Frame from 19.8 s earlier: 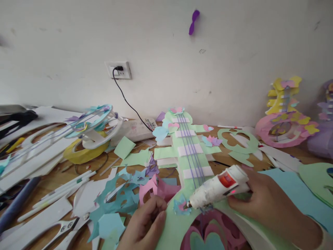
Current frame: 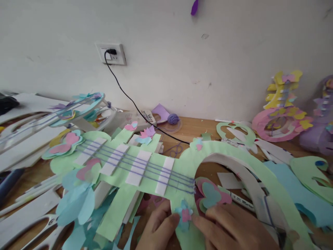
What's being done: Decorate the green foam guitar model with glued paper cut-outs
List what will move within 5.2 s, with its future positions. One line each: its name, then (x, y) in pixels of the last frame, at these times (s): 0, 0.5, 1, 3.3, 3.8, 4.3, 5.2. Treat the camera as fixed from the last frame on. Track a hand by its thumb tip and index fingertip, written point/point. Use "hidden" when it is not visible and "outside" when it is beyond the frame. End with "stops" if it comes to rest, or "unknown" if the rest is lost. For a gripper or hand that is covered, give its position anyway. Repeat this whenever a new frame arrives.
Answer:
green foam guitar model: (183, 178) (185, 178) (184, 179) (185, 170) (186, 148) (187, 177) (175, 172)
pink paper sheet with cut-out holes: (151, 205) (151, 205) (151, 205) (151, 205) (151, 205) (151, 205) outside
left hand: (180, 212)/(187, 209) (180, 214)/(185, 205) (190, 208)/(190, 209) unknown

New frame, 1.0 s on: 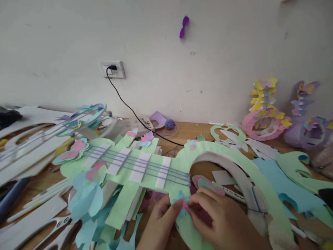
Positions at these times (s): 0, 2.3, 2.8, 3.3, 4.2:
green foam guitar model: (180, 175) (181, 168) (180, 147) (183, 174) (172, 170)
pink paper sheet with cut-out holes: (151, 201) (151, 201) (151, 201) (151, 201) (295, 180)
right hand: (194, 207)/(188, 208) (275, 182)/(275, 161) unknown

